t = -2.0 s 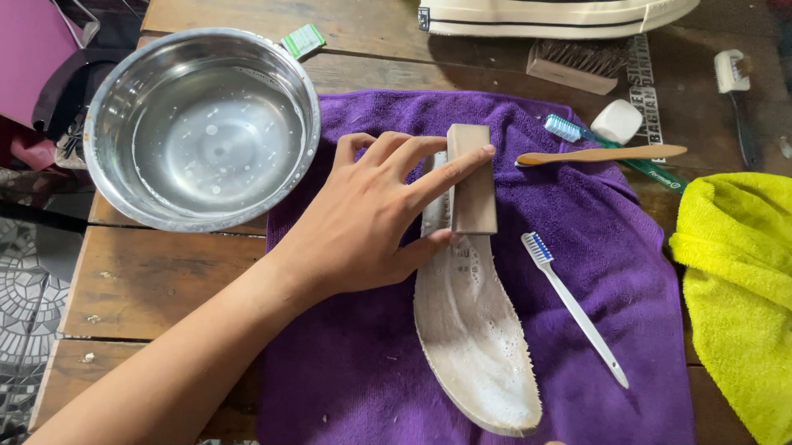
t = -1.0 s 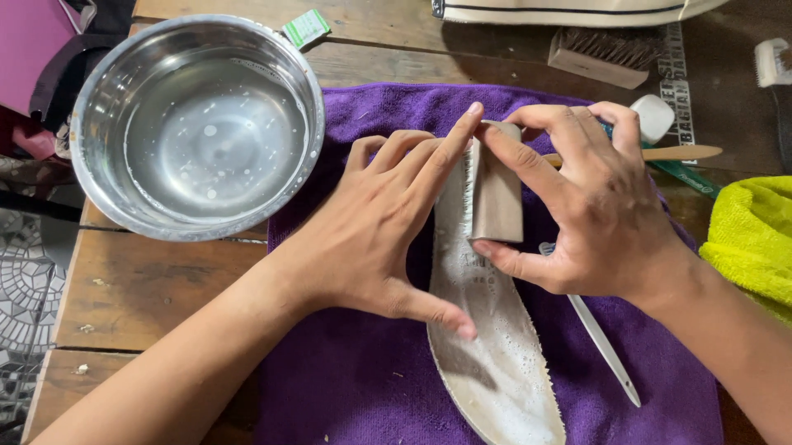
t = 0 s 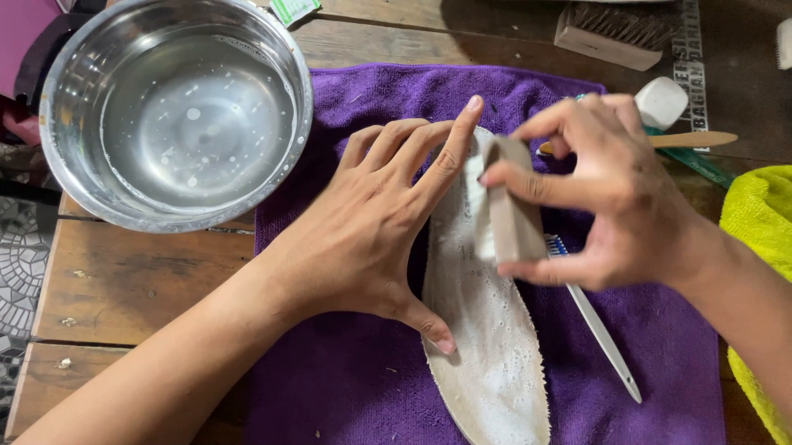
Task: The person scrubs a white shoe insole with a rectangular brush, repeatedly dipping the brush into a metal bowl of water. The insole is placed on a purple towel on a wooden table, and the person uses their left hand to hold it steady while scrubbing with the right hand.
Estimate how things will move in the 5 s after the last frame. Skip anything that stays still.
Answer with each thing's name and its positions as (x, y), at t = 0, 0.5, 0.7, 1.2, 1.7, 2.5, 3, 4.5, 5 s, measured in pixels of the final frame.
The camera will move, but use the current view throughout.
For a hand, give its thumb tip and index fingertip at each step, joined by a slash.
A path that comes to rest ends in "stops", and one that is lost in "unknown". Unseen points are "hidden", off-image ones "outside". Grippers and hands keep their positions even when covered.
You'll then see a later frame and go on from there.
wooden scrub brush with white bristles: (510, 204) (500, 202) (475, 274) (485, 204) (505, 183) (530, 204) (534, 223) (540, 277) (538, 350)
left hand: (455, 374)/(476, 107) (441, 359)/(467, 98) (439, 359)/(460, 95) (436, 363)/(466, 100) (439, 364)/(473, 101) (441, 363)/(476, 107) (442, 364)/(474, 106) (444, 365)/(475, 110) (439, 366)/(472, 113)
right hand: (499, 280)/(487, 192) (481, 278)/(474, 186) (459, 333)/(449, 234) (456, 285)/(463, 195) (476, 269)/(486, 173) (507, 281)/(506, 187) (534, 301)/(511, 213) (550, 343)/(541, 222) (548, 409)/(529, 276)

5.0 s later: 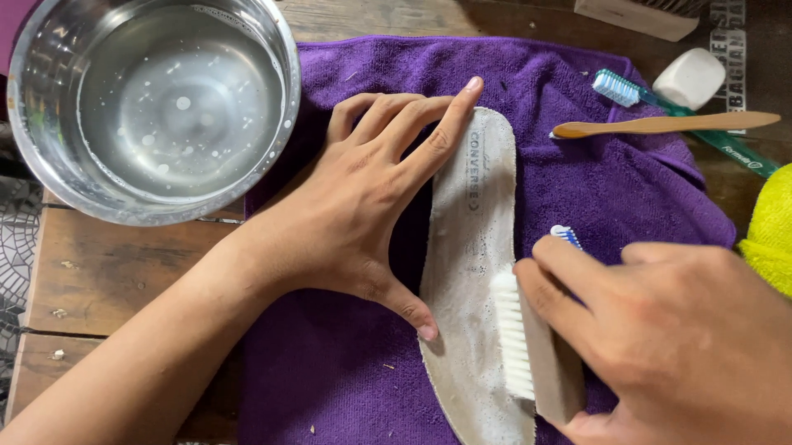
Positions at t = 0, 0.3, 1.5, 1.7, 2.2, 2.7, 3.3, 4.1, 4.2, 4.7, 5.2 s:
wooden scrub brush with white bristles: (542, 346) (523, 372) (449, 406) (473, 288) (475, 295) (468, 350) (503, 216) (507, 257) (488, 343) (509, 227) (530, 280)
left hand: (436, 363)/(475, 90) (437, 363)/(473, 91) (424, 226)/(448, 54) (424, 216)/(446, 56) (429, 211)/(442, 54) (426, 212)/(434, 48) (431, 209)/(433, 47) (433, 209)/(439, 48) (432, 209)/(439, 48) (432, 206)/(440, 47) (434, 203)/(440, 43)
right hand: (551, 406)/(535, 269) (553, 329)/(520, 303) (435, 421)/(406, 343) (455, 372)/(431, 262) (446, 365)/(446, 245) (456, 400)/(437, 288) (471, 294)/(484, 186) (478, 330)/(488, 215) (474, 394)/(464, 275) (481, 310)/(484, 205) (527, 370)/(523, 263)

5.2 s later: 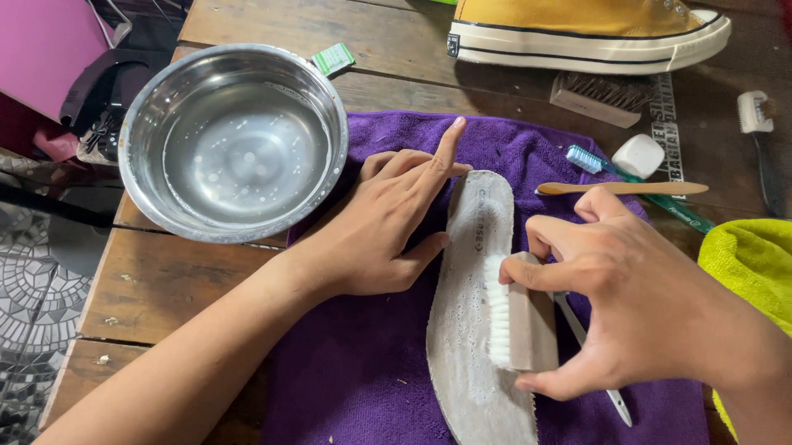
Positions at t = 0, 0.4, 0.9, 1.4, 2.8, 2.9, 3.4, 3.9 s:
wooden scrub brush with white bristles: (525, 313) (575, 296) (539, 222) (300, 117) (317, 139) (320, 142) (326, 143) (336, 140)
left hand: (445, 245)/(456, 128) (454, 265)/(459, 130) (459, 272)/(471, 142) (438, 264)/(467, 175) (457, 255)/(463, 187) (456, 254)/(463, 190) (454, 246)/(441, 213) (454, 245)/(456, 193)
right hand: (524, 395)/(519, 297) (594, 380)/(538, 258) (548, 316)/(523, 141) (303, 190)/(275, 52) (295, 196)/(295, 89) (299, 200)/(299, 93) (303, 202)/(316, 99) (308, 197)/(336, 107)

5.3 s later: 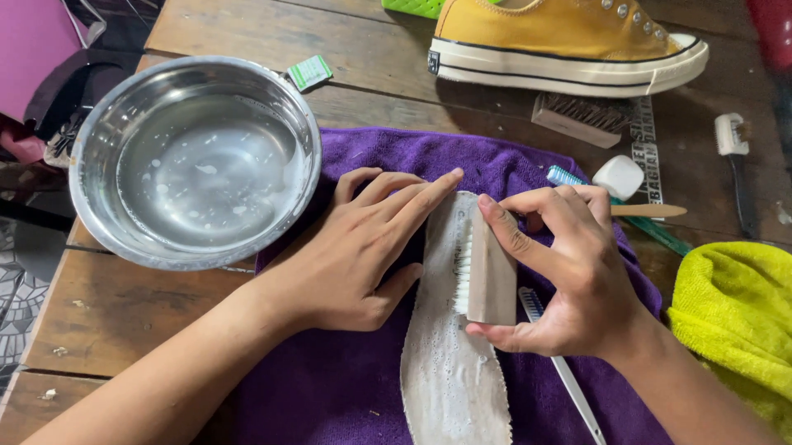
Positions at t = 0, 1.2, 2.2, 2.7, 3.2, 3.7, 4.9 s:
wooden scrub brush with white bristles: (489, 262) (461, 330) (468, 293) (460, 292) (457, 331) (462, 299) (470, 260)
left hand: (414, 278)/(460, 178) (415, 301)/(452, 167) (413, 304)/(449, 168) (412, 303)/(448, 164) (410, 300)/(447, 164) (402, 305)/(448, 162) (414, 279)/(439, 152)
right hand: (464, 337)/(476, 211) (436, 392)/(443, 290) (450, 367)/(460, 259) (446, 359)/(452, 266) (441, 379)/(445, 286) (448, 369)/(452, 282) (451, 326)/(467, 228)

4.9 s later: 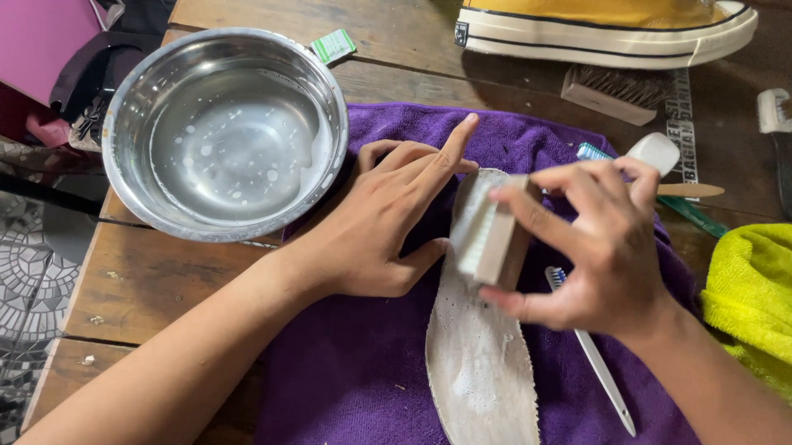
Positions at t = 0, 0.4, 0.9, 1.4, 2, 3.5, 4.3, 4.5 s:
wooden scrub brush with white bristles: (497, 235) (498, 206) (480, 232) (511, 190) (532, 211) (532, 351) (462, 427) (473, 363)
left hand: (438, 254)/(469, 122) (439, 252)/(464, 114) (437, 254)/(461, 110) (405, 260)/(460, 103) (444, 273)/(482, 123) (440, 384)/(505, 160) (429, 328)/(496, 160) (426, 305)/(492, 151)
right hand: (477, 301)/(494, 202) (471, 273)/(505, 176) (459, 290)/(486, 191) (488, 255)/(520, 161) (513, 282)/(533, 193) (522, 409)/(510, 320) (469, 438)/(426, 405) outside/(437, 334)

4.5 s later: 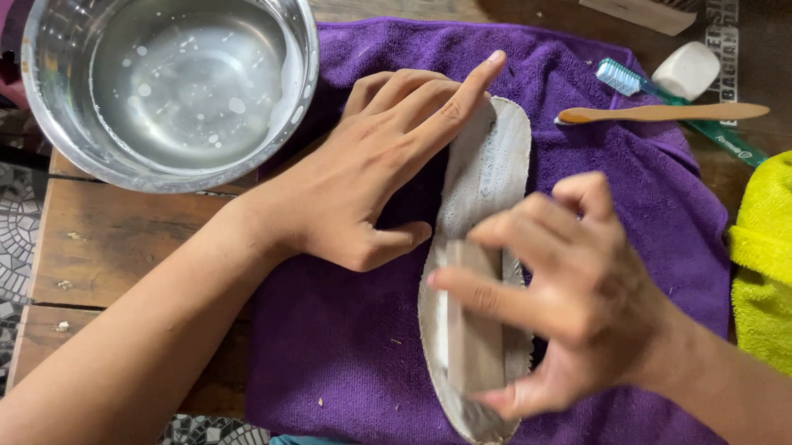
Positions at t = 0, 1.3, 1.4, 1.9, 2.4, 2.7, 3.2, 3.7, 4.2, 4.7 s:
wooden scrub brush with white bristles: (473, 318) (452, 360) (474, 252) (516, 197) (513, 237) (520, 232) (539, 218) (544, 166) (539, 208) (535, 228)
right hand: (487, 415)/(432, 287) (457, 363)/(423, 321) (456, 330)/(454, 236) (475, 286)/(498, 187) (481, 291)/(502, 195) (491, 307)/(502, 197) (522, 286)/(524, 192) (513, 242)/(538, 152) (519, 274)/(530, 185) (520, 280)/(520, 194)

